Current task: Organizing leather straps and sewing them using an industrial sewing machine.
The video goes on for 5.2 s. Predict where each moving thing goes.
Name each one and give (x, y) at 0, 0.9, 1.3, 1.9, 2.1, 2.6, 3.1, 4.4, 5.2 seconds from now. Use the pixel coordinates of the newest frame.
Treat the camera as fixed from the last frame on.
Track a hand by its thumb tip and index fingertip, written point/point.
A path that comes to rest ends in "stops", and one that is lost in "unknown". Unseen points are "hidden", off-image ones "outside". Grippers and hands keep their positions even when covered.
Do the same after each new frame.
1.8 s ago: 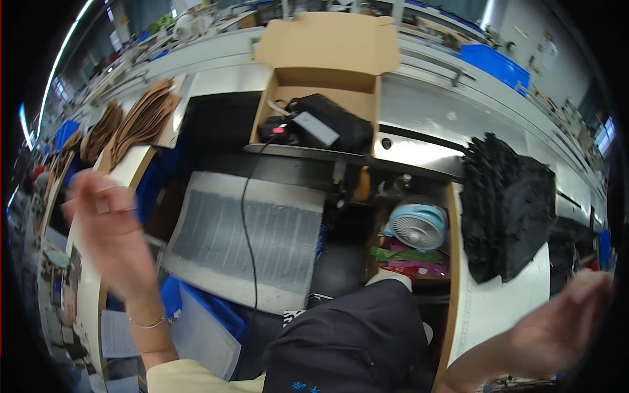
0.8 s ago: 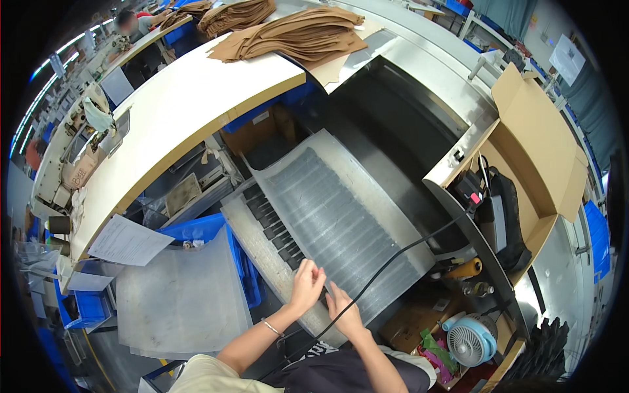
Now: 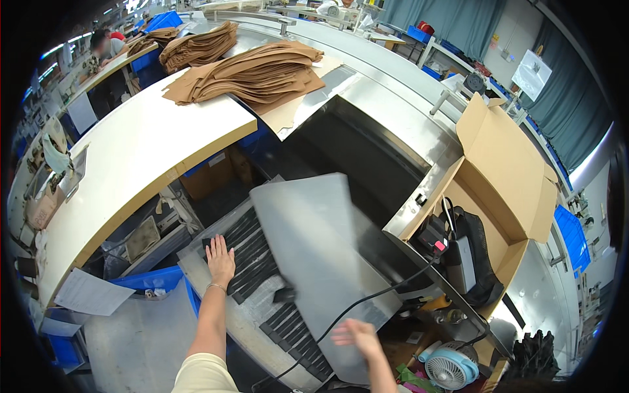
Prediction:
translucent plastic sheet: (322, 265) (326, 261) (336, 254) (340, 238) (344, 238) (373, 250) (372, 261) (372, 254) (317, 287)
left hand: (232, 251)/(221, 237) (284, 285)/(282, 267) (285, 253)/(279, 239) (293, 264)/(294, 263) (302, 273)/(308, 277) (284, 270)/(280, 263) (272, 269)/(268, 258) (317, 274)/(309, 259) (263, 294)/(259, 260)
right hand: (349, 320)/(341, 326) (343, 339)/(333, 340) (357, 340)/(347, 342) (349, 338)/(341, 333) (346, 340)/(335, 338) (394, 338)/(383, 338) (398, 342)/(386, 343) (379, 338)/(371, 333) (346, 361)/(362, 345)

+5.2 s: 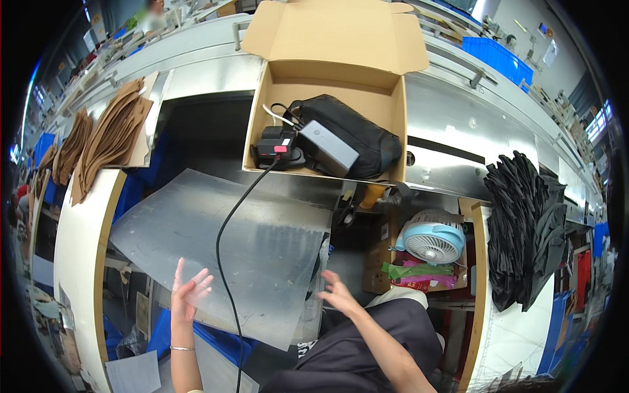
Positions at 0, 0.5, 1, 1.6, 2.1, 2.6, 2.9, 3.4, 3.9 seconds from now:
translucent plastic sheet: (231, 251) (244, 255) (208, 254) (192, 257) (189, 350) (200, 386) (199, 385) (189, 365) (189, 365)
left hand: (194, 283)/(183, 260) (175, 290)/(166, 266) (151, 287)/(138, 265) (160, 312)/(135, 292) (194, 386)/(172, 388) outside outside (290, 279)/(285, 270) (303, 270)/(305, 265)
right hand: (316, 295)/(326, 271) (297, 253)/(288, 240) (286, 273)/(289, 274) (291, 245)/(260, 255) (270, 284)/(263, 282) (319, 318)/(314, 320) (325, 311)/(321, 312) (331, 305)/(324, 306) (336, 284)/(329, 287)

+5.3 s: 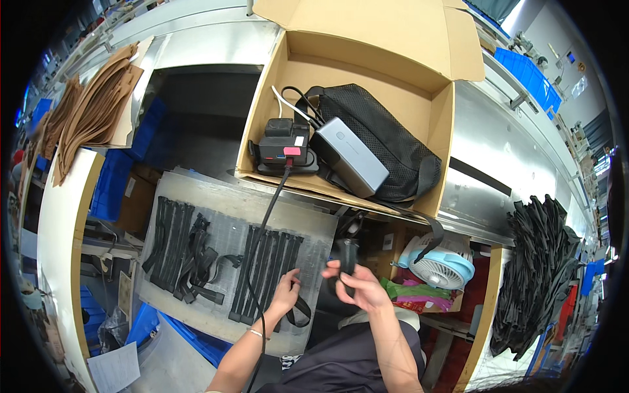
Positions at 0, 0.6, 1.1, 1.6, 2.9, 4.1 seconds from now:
large bundle of black straps: (346, 260) (370, 305) (345, 318) (348, 299) (363, 329) (352, 297)
left hand: (299, 284)/(297, 266) (319, 301)/(332, 296) (326, 318)/(333, 308) (328, 307)/(335, 305) (326, 342)/(341, 334) (320, 305)/(323, 309)
right hand: (348, 275)/(332, 268) (366, 296)/(347, 296) (337, 315)/(335, 305) (340, 308)/(346, 296) (350, 348)/(340, 313) (333, 299)/(326, 289)

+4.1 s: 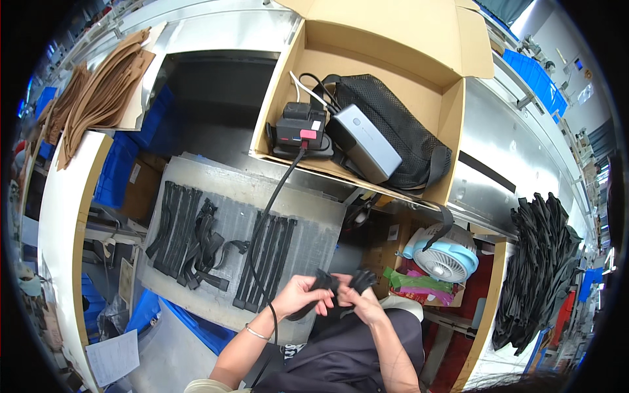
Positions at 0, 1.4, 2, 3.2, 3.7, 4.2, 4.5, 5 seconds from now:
large bundle of black straps: (359, 285) (325, 278) (355, 277) (353, 277) (340, 290) (360, 290) (358, 281) (356, 296)
left hand: (327, 292)/(330, 296) (304, 290)/(305, 286) (287, 252)/(284, 248) (275, 245)/(271, 244) (307, 313)/(315, 312) (248, 249)/(246, 250) (287, 277)/(294, 264) (304, 307)/(307, 303)
right hand: (341, 286)/(334, 276) (306, 276)/(303, 275) (338, 272)/(323, 281) (331, 276)/(319, 273) (319, 290)/(308, 287) (334, 291)/(320, 277) (341, 274)/(330, 276) (338, 297)/(317, 300)

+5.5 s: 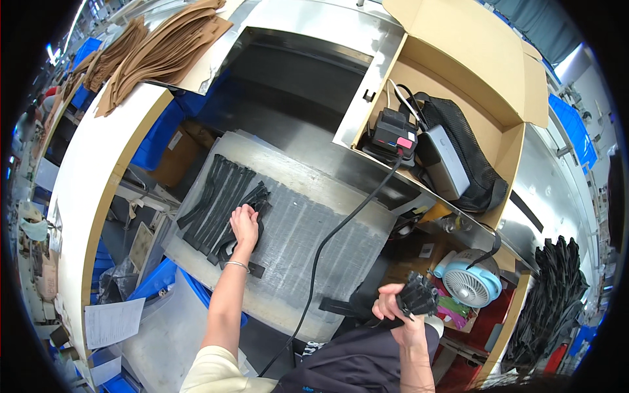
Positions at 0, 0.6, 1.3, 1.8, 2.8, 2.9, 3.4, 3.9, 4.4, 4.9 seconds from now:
large bundle of black straps: (415, 298) (353, 282) (357, 285) (382, 297) (369, 287) (371, 288) (380, 292) (394, 296) (390, 286) (405, 286)
left hand: (255, 215)/(251, 214) (322, 273)/(325, 261) (327, 271)/(327, 270) (316, 264)/(317, 258) (345, 303)/(359, 269) (343, 302)/(361, 271) (342, 272)/(344, 244) (348, 294)/(348, 289) (371, 286)/(363, 285) (357, 284)/(356, 288)
right hand: (395, 302)/(384, 290) (343, 271)/(337, 271) (342, 284)/(336, 281) (371, 301)/(360, 305) (358, 282)/(357, 271) (353, 283)/(353, 271) (366, 295)/(359, 293) (382, 300)/(375, 300) (382, 281)/(378, 275) (399, 275)/(391, 271)

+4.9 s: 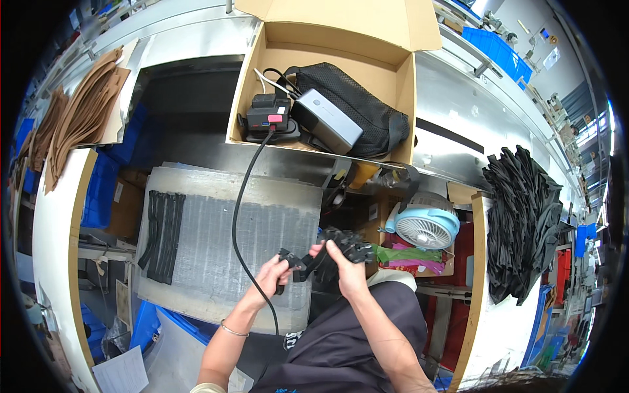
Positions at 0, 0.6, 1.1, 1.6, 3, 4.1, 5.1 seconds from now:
large bundle of black straps: (342, 251) (329, 261) (378, 287) outside hidden hidden hidden
small bunch of black straps: (167, 239) (167, 239) (167, 239) (167, 239) (167, 239) (169, 225) (263, 267)
left hand: (291, 263)/(293, 267) (313, 259)/(307, 258) (245, 245)/(255, 240) outside (482, 357)/(484, 349) (180, 226)/(167, 223) (248, 272)/(262, 279)
right hand: (331, 242)/(324, 241) (311, 268)/(309, 257) (357, 290)/(348, 274) outside outside (279, 305)/(265, 295) (299, 256)/(290, 259)

